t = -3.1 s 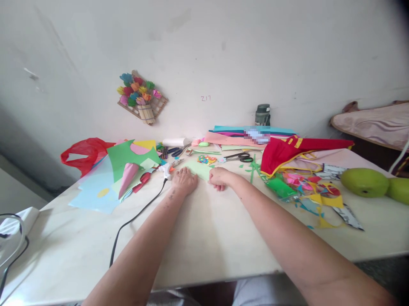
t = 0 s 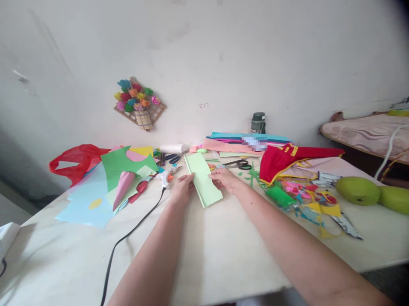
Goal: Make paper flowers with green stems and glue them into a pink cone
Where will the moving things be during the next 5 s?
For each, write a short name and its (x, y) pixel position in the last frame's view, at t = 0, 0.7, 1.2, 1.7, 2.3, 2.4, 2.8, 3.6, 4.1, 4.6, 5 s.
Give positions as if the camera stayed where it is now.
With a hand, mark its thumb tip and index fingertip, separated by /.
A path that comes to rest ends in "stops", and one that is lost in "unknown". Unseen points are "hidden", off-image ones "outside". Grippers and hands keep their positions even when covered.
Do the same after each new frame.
light green paper sheet: (203, 179) (202, 188) (202, 191) (200, 183) (205, 177) (204, 177) (204, 178) (208, 177) (207, 175) (208, 175) (208, 172)
left hand: (195, 174)/(194, 177) (184, 170)/(186, 172) (180, 173)/(183, 175) (193, 173)/(193, 178) (196, 174)/(194, 185) (196, 174)/(195, 185) (195, 174)/(195, 182) (200, 176)/(197, 186) (197, 176)/(196, 183) (200, 178)/(198, 185) (185, 170)/(182, 173)
right hand: (209, 176)/(210, 178) (203, 184)/(206, 186) (205, 184)/(208, 186) (205, 176)/(209, 181) (210, 172)/(214, 178) (210, 172)/(214, 178) (211, 169)/(213, 175) (216, 168)/(216, 172) (215, 167)/(216, 172) (214, 168)/(216, 173) (210, 172)/(211, 175)

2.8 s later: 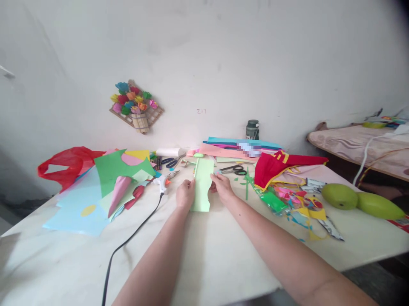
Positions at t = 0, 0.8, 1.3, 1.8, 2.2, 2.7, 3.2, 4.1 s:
light green paper sheet: (203, 184) (206, 183) (205, 180) (206, 181) (206, 178) stops
white hot glue gun: (163, 181) (163, 181) (163, 181) (163, 181) (163, 181) (162, 180) (161, 182) (156, 189)
left hand: (194, 180)/(193, 187) (199, 182)/(195, 192) (196, 181)/(195, 188) (199, 184)/(196, 190) (183, 175)/(181, 178) (164, 188)/(160, 183) (172, 183)/(170, 182) (202, 196)/(202, 190)

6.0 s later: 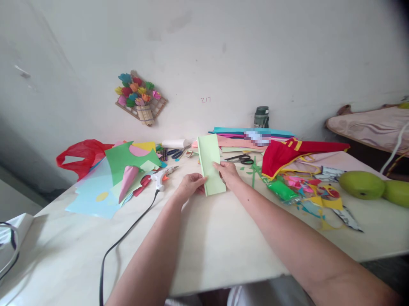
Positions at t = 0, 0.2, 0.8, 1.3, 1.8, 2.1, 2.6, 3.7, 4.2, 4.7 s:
light green paper sheet: (211, 164) (206, 164) (198, 163) (200, 161) (187, 156) (194, 155) (203, 155) (215, 156) (208, 156) (201, 157)
left hand: (209, 179)/(205, 185) (205, 176)/(200, 184) (197, 171)/(196, 175) (201, 169)/(200, 174) (185, 163)/(184, 165) (192, 163)/(192, 165) (193, 163)/(194, 165) (194, 165)/(195, 166) (188, 165)/(189, 166) (193, 164)/(193, 167)
right hand: (213, 163)/(215, 168) (211, 162)/(213, 169) (210, 169)/(211, 170) (209, 174)/(207, 170) (217, 160)/(212, 166) (205, 167)/(200, 169) (214, 162)/(211, 166) (209, 164)/(208, 169) (214, 162)/(214, 167) (217, 160)/(217, 165)

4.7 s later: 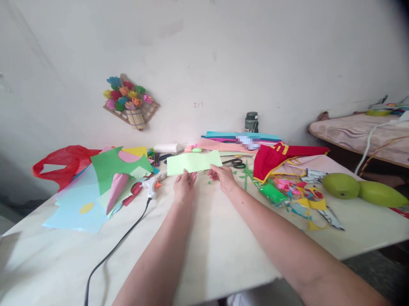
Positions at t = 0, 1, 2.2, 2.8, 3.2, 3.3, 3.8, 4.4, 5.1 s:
light green paper sheet: (194, 162) (187, 161) (185, 162) (190, 164) (191, 164) (190, 165) (189, 167) stops
right hand: (210, 165)/(211, 171) (205, 171)/(204, 176) (207, 186)/(210, 174) (205, 179)/(207, 170) (221, 172)/(223, 172) (220, 169)/(220, 168) (219, 163)/(217, 164) (215, 161)/(213, 161) (210, 163)/(208, 163)

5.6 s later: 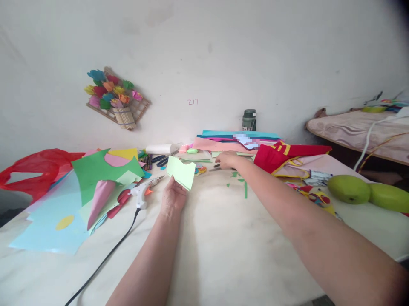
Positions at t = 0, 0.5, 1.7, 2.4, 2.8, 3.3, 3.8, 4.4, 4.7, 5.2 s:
light green paper sheet: (181, 172) (182, 173) (195, 175) (198, 180) (200, 185) (202, 182) (200, 181) (202, 180) (208, 183) (215, 179)
black-handled scissors: (229, 166) (229, 165) (242, 162) stops
green paper strip scraps: (244, 183) (244, 183) (244, 183) (244, 183) (255, 175) (253, 174) stops
left hand: (174, 176)/(175, 171) (175, 176)/(175, 169) (186, 176)/(187, 178) (192, 178)/(188, 181) (192, 179)/(189, 181) (194, 178)/(192, 181) (193, 178)/(190, 182) (201, 183)/(199, 184) (209, 189)/(209, 188) (217, 198)/(218, 197)
right hand: (223, 167)/(215, 164) (227, 166)/(219, 165) (221, 177)/(225, 168) (219, 183)/(220, 172) (227, 182)/(227, 171) (235, 166)/(236, 168) (210, 173)/(211, 182) (214, 189)/(218, 189) (209, 181)/(211, 184) (215, 170)/(212, 171)

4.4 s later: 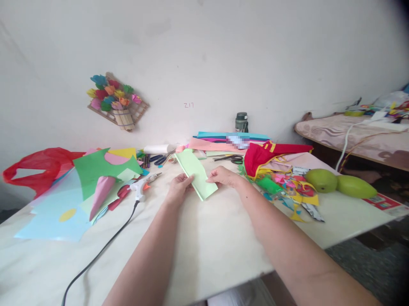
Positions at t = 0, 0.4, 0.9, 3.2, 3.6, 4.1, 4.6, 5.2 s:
light green paper sheet: (196, 174) (201, 177) (207, 173) (187, 188) (188, 188) (193, 184) (195, 192) (199, 197)
small pink paper cutout: hidden hidden hidden hidden hidden (199, 163) (205, 165) (196, 177)
left hand: (195, 176)/(193, 178) (202, 181)/(202, 182) (208, 188)/(210, 189) (169, 177)/(173, 178) (171, 178)/(173, 181) (181, 178)/(181, 183) (182, 185)/(178, 186) (195, 178)/(195, 177)
right hand: (206, 182)/(211, 182) (202, 175)/(204, 178) (207, 165)/(205, 167) (198, 175)/(193, 171) (189, 176)/(185, 171) (199, 163)/(198, 163) (204, 164)/(205, 172) (193, 176)/(201, 170)

